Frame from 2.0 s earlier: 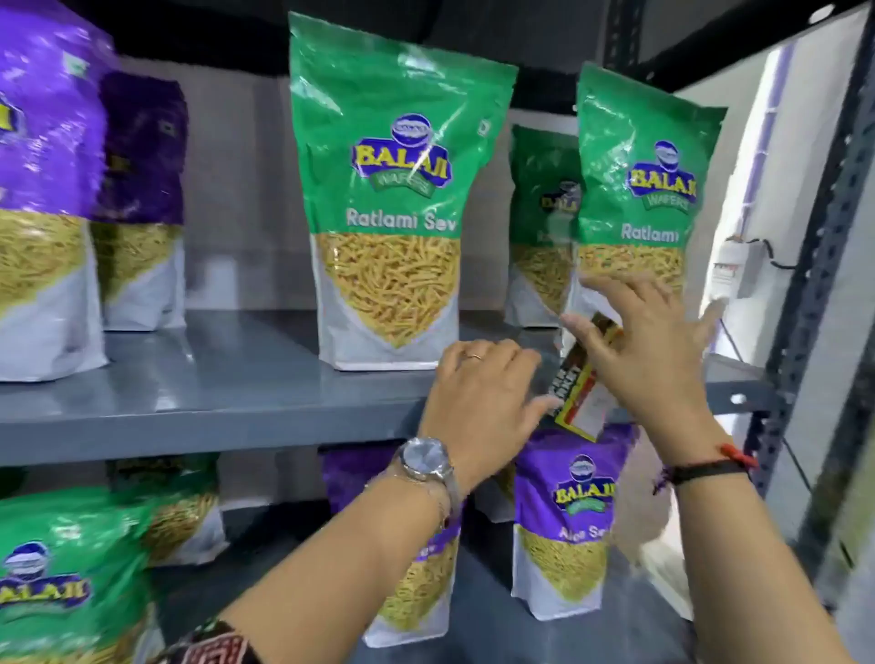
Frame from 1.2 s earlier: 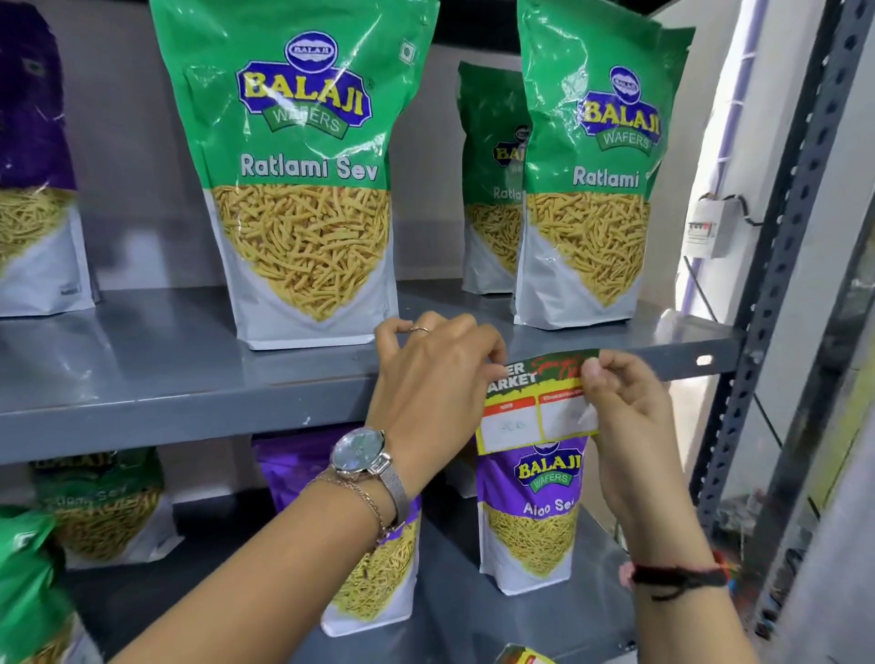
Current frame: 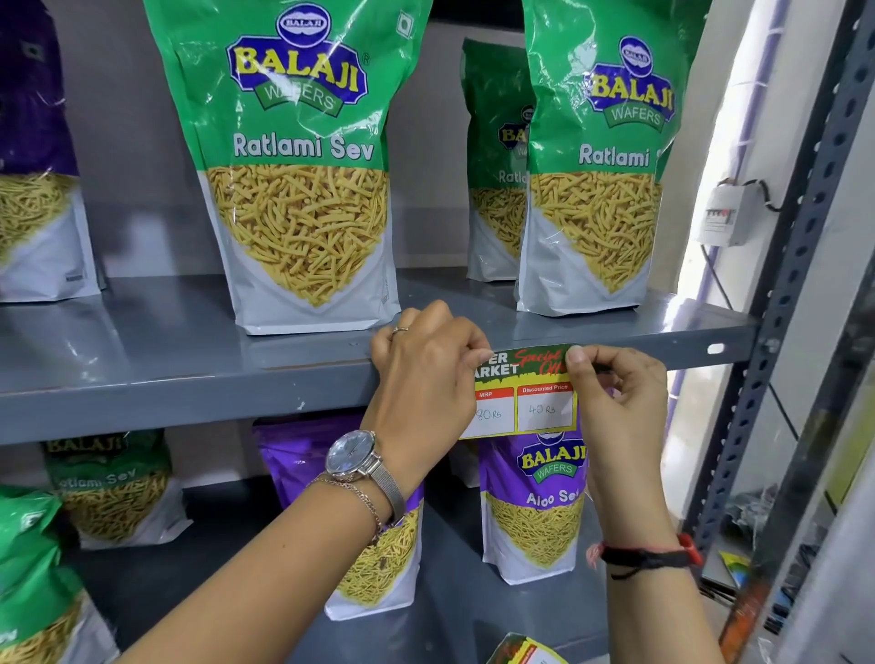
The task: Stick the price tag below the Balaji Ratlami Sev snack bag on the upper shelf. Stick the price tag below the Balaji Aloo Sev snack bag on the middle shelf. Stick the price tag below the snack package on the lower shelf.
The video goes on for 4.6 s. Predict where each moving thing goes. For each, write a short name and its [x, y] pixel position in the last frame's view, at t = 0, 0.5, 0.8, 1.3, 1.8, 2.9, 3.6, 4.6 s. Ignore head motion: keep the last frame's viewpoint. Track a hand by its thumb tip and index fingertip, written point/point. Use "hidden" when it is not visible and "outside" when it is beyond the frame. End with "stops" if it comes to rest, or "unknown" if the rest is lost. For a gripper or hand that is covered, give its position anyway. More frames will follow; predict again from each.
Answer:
yellow and green supermarket price tag: [526, 653] [526, 653] [526, 653] [526, 653] outside outside outside outside
left hand: [471, 350]/[482, 358] [475, 353]/[475, 353] [484, 344]/[465, 337] [466, 541]/[471, 509] outside outside outside outside
right hand: [567, 346]/[566, 351] [565, 347]/[570, 355] [565, 349]/[589, 305] [537, 535]/[536, 527] [507, 663]/outside outside [528, 662]/[541, 661] outside

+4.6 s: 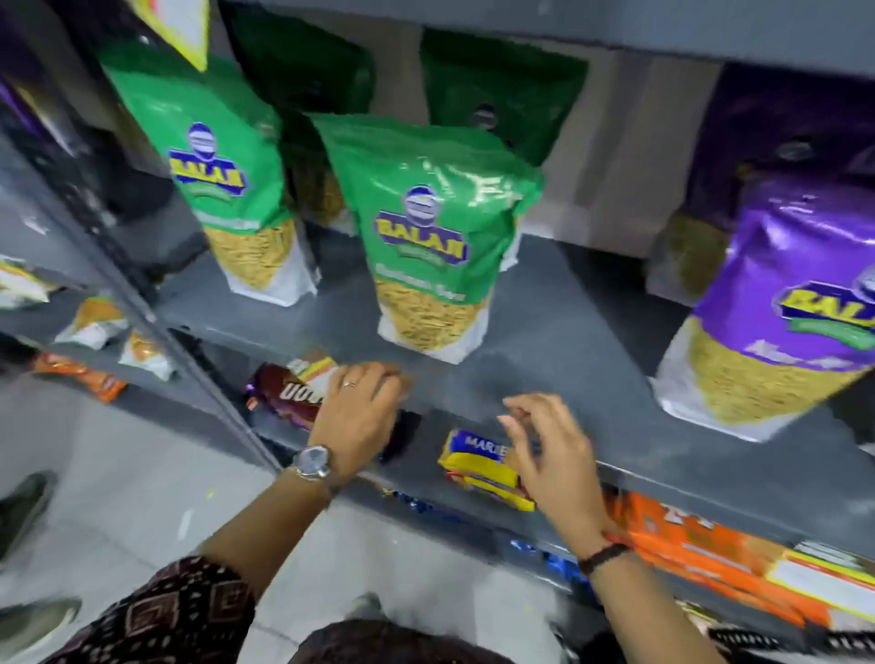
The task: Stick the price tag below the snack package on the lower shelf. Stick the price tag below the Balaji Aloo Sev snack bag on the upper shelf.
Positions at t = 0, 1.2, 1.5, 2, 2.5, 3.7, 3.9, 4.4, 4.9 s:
yellow and green supermarket price tag: [316, 372] [280, 381] [279, 377] [279, 369] [281, 367] outside stops
yellow and green supermarket price tag: [172, 22] [172, 22] [172, 22] [172, 22] [172, 22] [172, 22] outside outside [179, 4]
left hand: [397, 394]/[402, 382] [271, 365]/[286, 364] [273, 371]/[276, 365] [272, 360]/[274, 356] [276, 356]/[274, 355] outside outside outside outside
right hand: [505, 417]/[503, 408] [330, 378]/[324, 377] [330, 379]/[331, 378] [328, 374]/[333, 379] [330, 373]/[335, 380] outside outside outside outside

